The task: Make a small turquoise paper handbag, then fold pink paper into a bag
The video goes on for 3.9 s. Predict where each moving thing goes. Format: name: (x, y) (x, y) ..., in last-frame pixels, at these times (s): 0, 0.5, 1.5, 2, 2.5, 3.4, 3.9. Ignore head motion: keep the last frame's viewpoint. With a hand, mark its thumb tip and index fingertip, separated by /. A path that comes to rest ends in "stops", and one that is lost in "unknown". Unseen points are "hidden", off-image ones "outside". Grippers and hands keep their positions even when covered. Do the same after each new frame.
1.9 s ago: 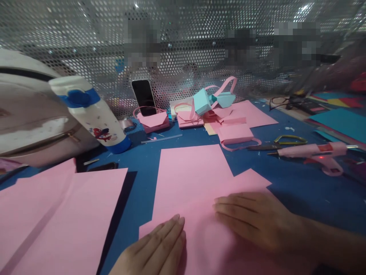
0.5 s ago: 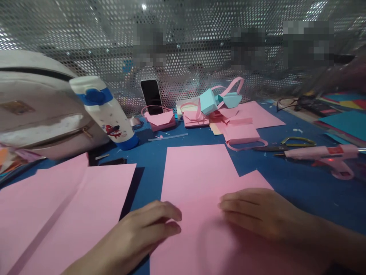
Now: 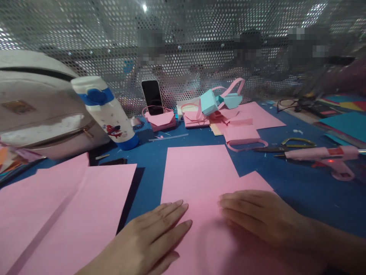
pink paper sheet with creases: (212, 241) (223, 249) (224, 250) (218, 248) (218, 244) (225, 247) (229, 252)
left hand: (174, 247)/(190, 223) (176, 240)/(189, 224) (164, 251)/(183, 236) (179, 265)/(193, 240) unknown
right hand: (242, 221)/(223, 213) (215, 224)/(206, 223) (204, 233)/(198, 235) (205, 223)/(194, 230) (209, 212)/(183, 213) (224, 215)/(225, 212) (237, 269)/(209, 230)

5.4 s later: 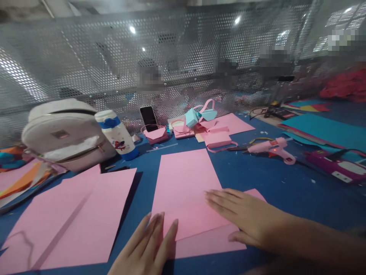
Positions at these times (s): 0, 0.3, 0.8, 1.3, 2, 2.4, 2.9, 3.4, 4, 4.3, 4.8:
pink paper sheet with creases: (203, 222) (205, 218) (208, 215) (205, 215) (197, 191) (196, 197) (196, 202) (203, 193) (209, 171) (207, 186) (203, 201)
left hand: (161, 251)/(179, 222) (166, 241)/(182, 223) (174, 237)/(185, 222) (174, 238)/(188, 215) (184, 192)/(185, 198) (184, 192)/(187, 193) (190, 195)/(182, 206) (181, 191)/(165, 203) (154, 171)/(178, 171) (206, 184)/(210, 184) (200, 176)/(208, 182)
right hand: (227, 241)/(204, 204) (224, 241)/(202, 208) (200, 225)/(192, 220) (199, 235)/(195, 214) (197, 194)/(195, 192) (197, 186)/(200, 190) (194, 194)/(194, 197) (200, 182)/(204, 185) (204, 161)/(211, 167) (200, 167)/(208, 174) (196, 179)/(203, 181)

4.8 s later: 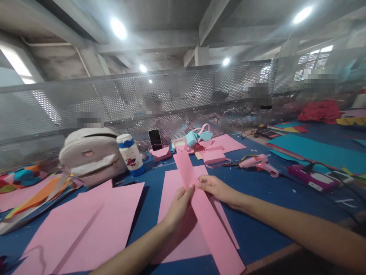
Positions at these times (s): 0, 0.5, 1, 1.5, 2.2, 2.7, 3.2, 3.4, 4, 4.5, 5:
pink paper sheet with creases: (201, 202) (202, 204) (203, 207) (199, 205) (205, 205) (212, 188) (205, 189) (204, 199) (205, 201) (205, 205) (204, 204)
left hand: (198, 181)/(206, 189) (185, 173)/(181, 183) (176, 168)/(177, 171) (197, 182)/(187, 197) (206, 191)/(199, 207) (194, 215)/(182, 238) (188, 220)/(187, 226) (202, 200)/(195, 218) (200, 201)/(188, 215) (197, 204)/(185, 217) (197, 204)/(185, 217)
right hand: (196, 184)/(202, 188) (195, 188)/(202, 191) (194, 191)/(203, 194) (196, 186)/(204, 188) (206, 168)/(207, 172) (220, 152)/(216, 154) (213, 157)/(212, 159) (207, 164)/(204, 168) (205, 168)/(202, 168) (216, 153)/(213, 155) (216, 152)/(214, 154)

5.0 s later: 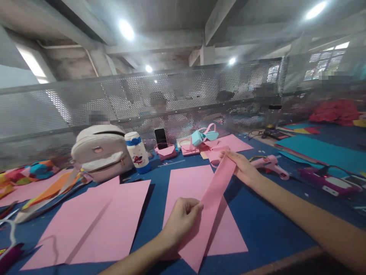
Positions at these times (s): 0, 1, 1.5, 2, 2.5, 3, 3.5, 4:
pink paper sheet with creases: (210, 203) (200, 184) (203, 191) (197, 193) (193, 193) (191, 193) (196, 194) (201, 177)
left hand: (203, 203)/(192, 215) (194, 191)/(194, 177) (209, 211)/(205, 183) unknown
right hand: (223, 151)/(221, 153) (205, 187)/(201, 186) (204, 190)/(200, 189) (206, 182)/(213, 181) (211, 183)/(203, 171) (204, 195)/(194, 190) (200, 206)/(194, 176) (210, 177)/(207, 164)

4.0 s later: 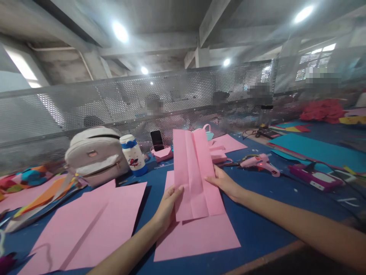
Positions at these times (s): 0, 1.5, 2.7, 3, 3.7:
pink paper sheet with creases: (196, 177) (193, 188) (189, 181) (189, 177) (190, 168)
left hand: (187, 186)/(190, 184) (186, 188)/(195, 192) (175, 178)/(174, 177) (161, 169)/(168, 168) (178, 181)/(177, 182)
right hand: (204, 177)/(202, 165) (199, 190)/(200, 163) (206, 172)/(204, 170) (210, 170)/(205, 168) (208, 166)/(213, 171)

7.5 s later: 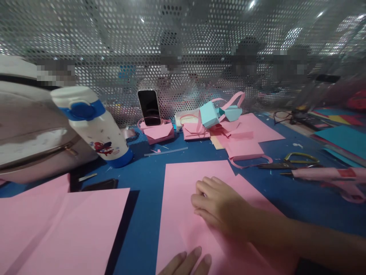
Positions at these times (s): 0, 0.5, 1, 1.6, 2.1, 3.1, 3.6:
pink paper sheet with creases: (237, 233) (237, 237) (240, 248) (247, 253) (251, 262) outside (257, 268)
right hand: (195, 206)/(203, 211) (197, 207)/(201, 207) (205, 211)/(202, 220) (210, 221)/(216, 233) (213, 219)/(219, 234) (222, 259)/(219, 242) (211, 259)/(213, 240)

